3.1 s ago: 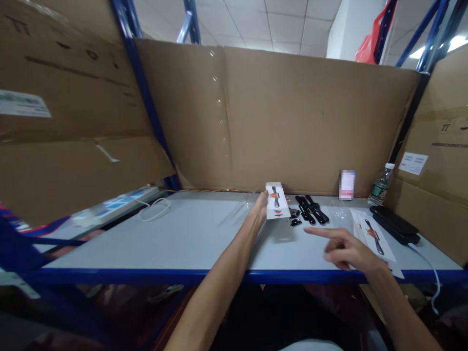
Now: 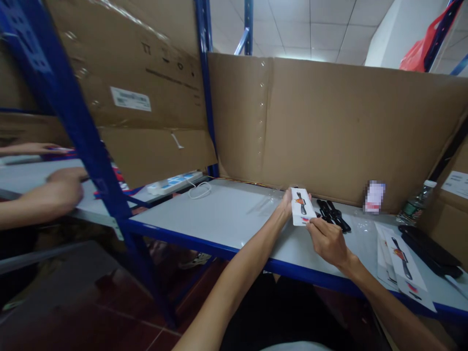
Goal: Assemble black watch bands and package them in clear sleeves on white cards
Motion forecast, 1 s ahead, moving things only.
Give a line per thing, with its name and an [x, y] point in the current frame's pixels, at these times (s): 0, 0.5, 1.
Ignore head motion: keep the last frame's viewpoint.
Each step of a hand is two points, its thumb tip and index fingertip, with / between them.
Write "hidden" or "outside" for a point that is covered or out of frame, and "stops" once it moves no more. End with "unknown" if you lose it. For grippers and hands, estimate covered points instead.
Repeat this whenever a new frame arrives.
white watch card with yellow back: [302, 206] [362, 232] [454, 274]

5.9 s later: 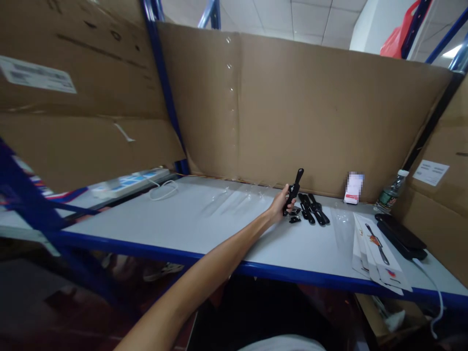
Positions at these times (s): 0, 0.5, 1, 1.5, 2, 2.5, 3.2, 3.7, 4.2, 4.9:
left hand: [289, 183]/[292, 193] [291, 185]/[294, 194] [292, 188]/[296, 196] stops

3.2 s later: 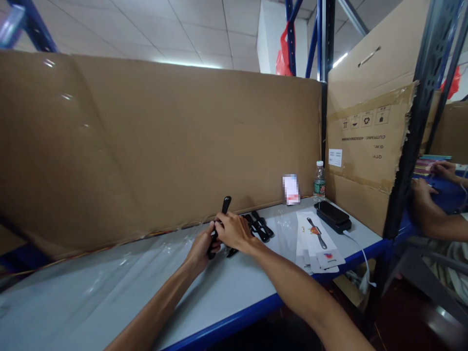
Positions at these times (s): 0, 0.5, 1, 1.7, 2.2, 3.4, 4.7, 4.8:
right hand: [216, 223]/[216, 223] [218, 221]/[220, 221] [223, 222]/[218, 222] [226, 223]/[218, 222] [223, 222]/[222, 218] [224, 222]/[225, 217] [222, 216]/[225, 219] [222, 216]/[226, 219]

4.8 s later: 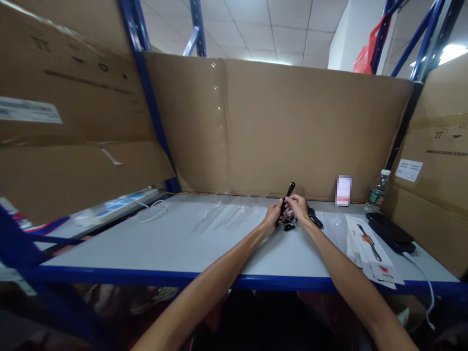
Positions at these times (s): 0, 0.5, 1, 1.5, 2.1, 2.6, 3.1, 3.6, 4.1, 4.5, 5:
right hand: [286, 197]/[287, 201] [288, 198]/[288, 201] [285, 203]/[287, 201] [284, 202]/[285, 200] [288, 201]/[288, 201] [285, 202]/[287, 201] [288, 202]/[290, 201] [285, 203]/[288, 201] [286, 200]/[288, 202] [287, 202]/[290, 203] [287, 208]/[288, 203]

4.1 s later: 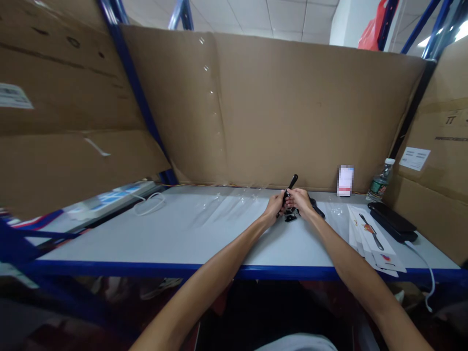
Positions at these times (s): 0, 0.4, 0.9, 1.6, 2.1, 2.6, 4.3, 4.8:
black watch with band: [287, 194] [285, 198] [286, 199] [285, 204] [284, 204] [283, 204] [276, 185] [265, 194]
left hand: [287, 188]/[286, 200] [287, 191]/[286, 201] [288, 193]/[287, 202] [289, 197]/[288, 207] [286, 198]/[285, 207] [284, 200]/[284, 206] [272, 186]/[277, 195] [266, 202]/[267, 201]
right hand: [286, 190]/[288, 192] [287, 192]/[290, 194] [288, 199]/[288, 193] [287, 202]/[288, 199] [287, 202]/[288, 199] [287, 198]/[288, 200] [299, 193]/[296, 194] [303, 192]/[300, 192]

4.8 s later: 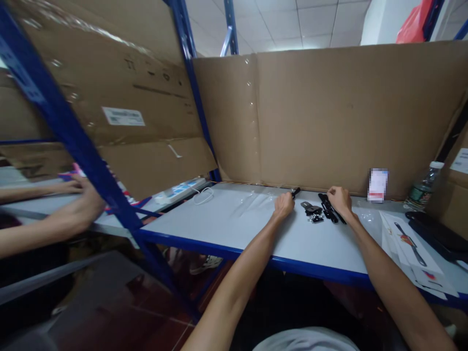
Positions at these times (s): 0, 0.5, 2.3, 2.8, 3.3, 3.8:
black watch with band: [293, 194] [301, 201] [303, 204] stops
left hand: [293, 202]/[293, 201] [298, 202]/[296, 204] [254, 193]/[251, 193] [274, 221]/[277, 226] [287, 298]/[304, 300] [290, 297]/[291, 305]
right hand: [330, 194]/[327, 195] [329, 195]/[327, 196] [324, 188]/[325, 199] [403, 248]/[422, 290] [373, 332]/outside [366, 345]/outside

